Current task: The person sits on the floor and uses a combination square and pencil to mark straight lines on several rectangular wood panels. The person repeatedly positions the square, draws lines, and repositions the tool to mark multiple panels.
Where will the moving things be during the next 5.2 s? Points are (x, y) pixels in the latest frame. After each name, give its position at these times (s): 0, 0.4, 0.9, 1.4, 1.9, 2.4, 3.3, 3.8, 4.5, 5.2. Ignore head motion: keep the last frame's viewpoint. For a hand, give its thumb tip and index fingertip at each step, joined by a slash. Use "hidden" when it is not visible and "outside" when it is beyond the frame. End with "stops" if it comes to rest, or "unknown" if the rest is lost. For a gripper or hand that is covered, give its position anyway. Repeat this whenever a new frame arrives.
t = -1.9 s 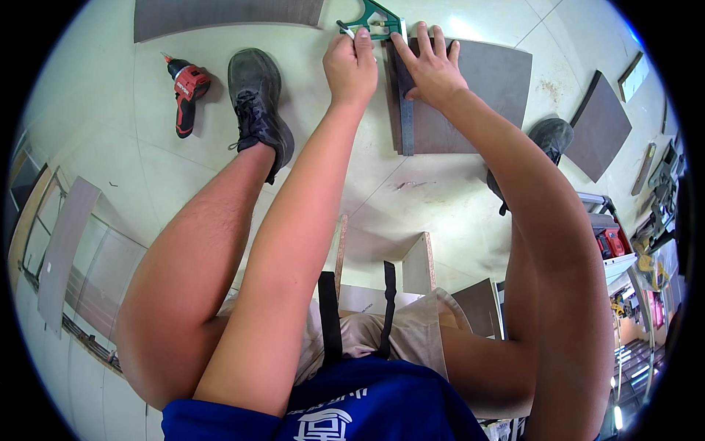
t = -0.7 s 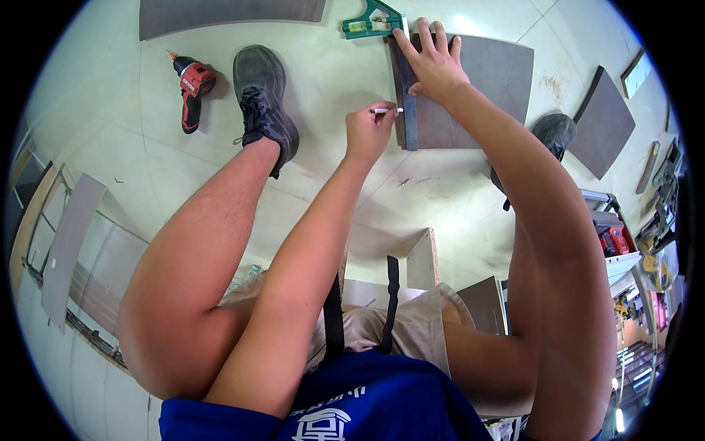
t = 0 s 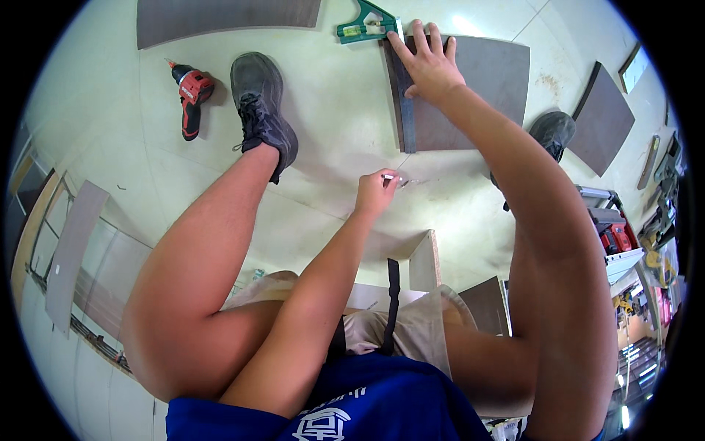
green combination square with steel blade: (400, 61) (402, 60) (401, 60) (403, 60) (401, 62) (378, 43) outside outside stops
white pencil: (392, 178) (356, 83) (368, 46) (391, 154) (326, 79) outside (257, 42) (139, 171) (62, 193) (192, 361)
left hand: (398, 177)/(395, 175) (365, 79)/(364, 83) (379, 44)/(378, 43) (399, 154)/(396, 155) (342, 75)/(349, 84) (349, 18)/(333, 20) (212, 18)/(214, 27) (196, 161)/(205, 169) (84, 206)/(91, 191) (195, 360)/(185, 356)
right hand: (414, 86)/(392, 31) (414, 88)/(393, 32) (414, 87)/(392, 33) (417, 90)/(393, 33) (413, 91)/(392, 35) (410, 81)/(418, 21) (499, 198)/(500, 185) (503, 208)/(494, 194) (480, 369)/(513, 352) (456, 378)/(489, 385)

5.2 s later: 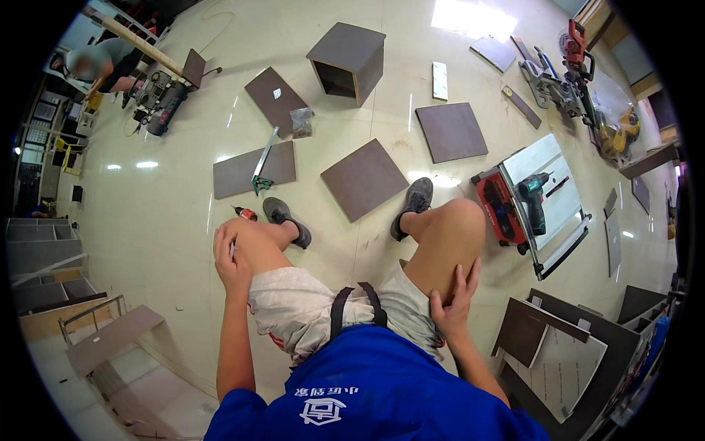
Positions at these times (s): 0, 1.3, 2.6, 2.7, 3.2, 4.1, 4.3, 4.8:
green combination square with steel blade: (261, 164) (261, 164) (261, 164) (238, 171) (258, 184) (349, 201) (352, 201) (355, 202)
white pencil: (232, 249) hidden (465, 202) (464, 197) hidden hidden hidden hidden
left hand: (234, 248)/(234, 233) (230, 228)/(237, 223) (273, 152)/(271, 151) (247, 174)/(246, 178) (269, 187)/(248, 195) (341, 211)/(323, 210) (342, 208)/(323, 203) (343, 209)/(324, 203)
right hand: (439, 293)/(461, 265) (458, 199)/(455, 198) (456, 196)/(450, 190) (456, 188)/(448, 180) (459, 175)/(457, 169) (469, 218)/(468, 177) (480, 204)/(473, 179) (467, 195)/(466, 179)

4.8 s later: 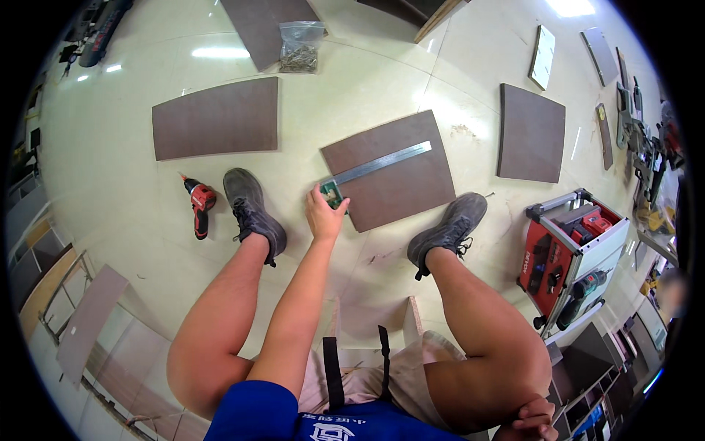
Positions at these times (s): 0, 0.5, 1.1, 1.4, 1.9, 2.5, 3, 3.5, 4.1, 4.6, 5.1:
left hand: (347, 200)/(319, 185) (347, 200)/(319, 185) (331, 199)/(317, 185) (332, 198)/(319, 185) (332, 197)/(319, 184) (331, 187)/(319, 188) (332, 185)/(321, 190) stops
right hand: outside/(548, 428) outside/(543, 431) outside/(554, 424) (538, 440)/(554, 424) outside/(553, 426) outside/(553, 426) (537, 440)/(552, 425) (542, 440)/(553, 427) (550, 439)/(547, 433) outside/(557, 431) (484, 211)/(463, 227)

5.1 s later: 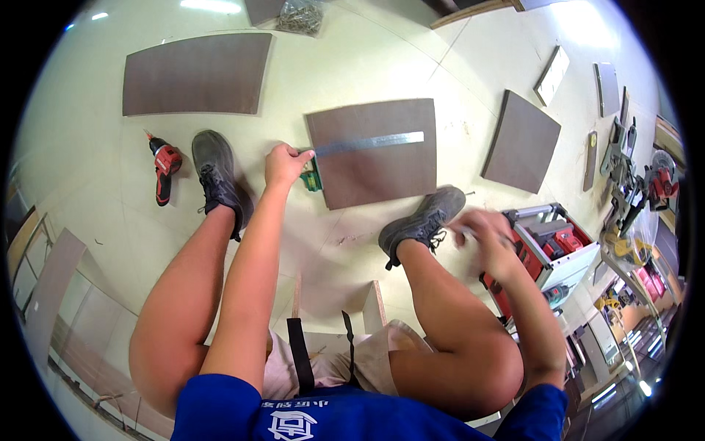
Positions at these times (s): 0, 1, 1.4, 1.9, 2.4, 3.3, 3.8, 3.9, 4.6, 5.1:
white pencil: hidden (328, 137) (329, 131) (414, 119) (315, 141) (349, 130) (456, 114) (422, 115) (332, 136) (339, 131)
right hand: (477, 219)/(451, 230) (321, 142)/(324, 139) (326, 137)/(330, 136) (404, 122)/(410, 127) (311, 142)/(316, 143) (340, 136)/(345, 136) (442, 113)/(448, 121) (417, 115)/(422, 121) (321, 138)/(328, 141) (332, 135)/(340, 138)

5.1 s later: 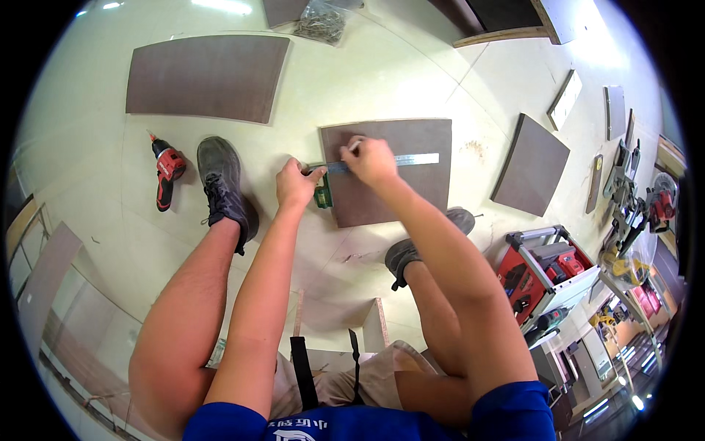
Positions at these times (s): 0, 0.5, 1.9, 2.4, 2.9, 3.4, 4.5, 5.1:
white pencil: (354, 147) (507, 154) (343, 155) (379, 148) (513, 192) (407, 175) (354, 172) (345, 152)
left hand: (325, 171)/(301, 174) (324, 170)/(301, 174) (324, 172)/(306, 171) (324, 171)/(306, 171) (323, 171)/(305, 173) (320, 170)/(301, 172) (347, 208)/(351, 182) (361, 211)/(358, 196)
right hand: (346, 150)/(354, 154) (499, 148)/(501, 155) (336, 159)/(341, 158) (373, 149)/(378, 150) (507, 186)/(505, 187) (402, 179)/(399, 167) (357, 180)/(352, 164) (342, 157)/(342, 155)

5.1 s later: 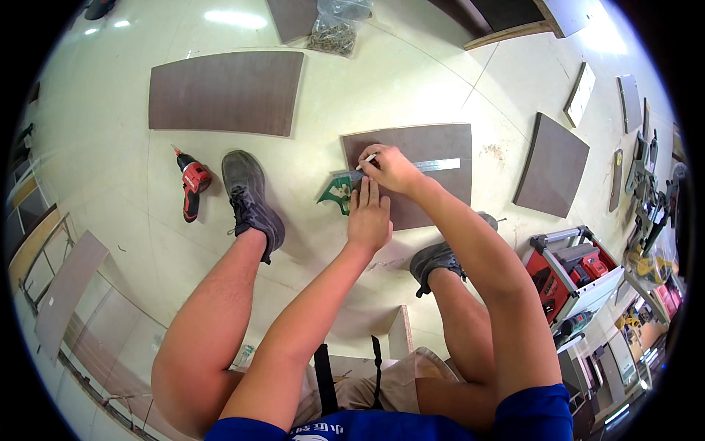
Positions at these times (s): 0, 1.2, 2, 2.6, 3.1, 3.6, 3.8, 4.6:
green combination square with steel blade: (378, 172) (375, 171) (379, 171) (379, 171) (377, 171) (384, 167) (379, 166) (436, 186)
white pencil: (367, 161) (467, 147) (359, 161) (414, 157) (552, 233) (428, 179) (427, 172) (463, 215)
left hand: (385, 219)/(381, 204) (394, 211)/(381, 188) (397, 212)/(387, 187) (394, 212)/(381, 188) (386, 208)/(376, 186) (373, 197)/(372, 179) (358, 191)/(356, 170) (413, 228)/(402, 230)
right hand: (364, 166)/(364, 164) (465, 151)/(466, 151) (356, 167)/(355, 162) (414, 162)/(414, 159) (544, 222)/(542, 214) (425, 208)/(424, 183) (423, 204)/(424, 174) (436, 251)/(461, 206)

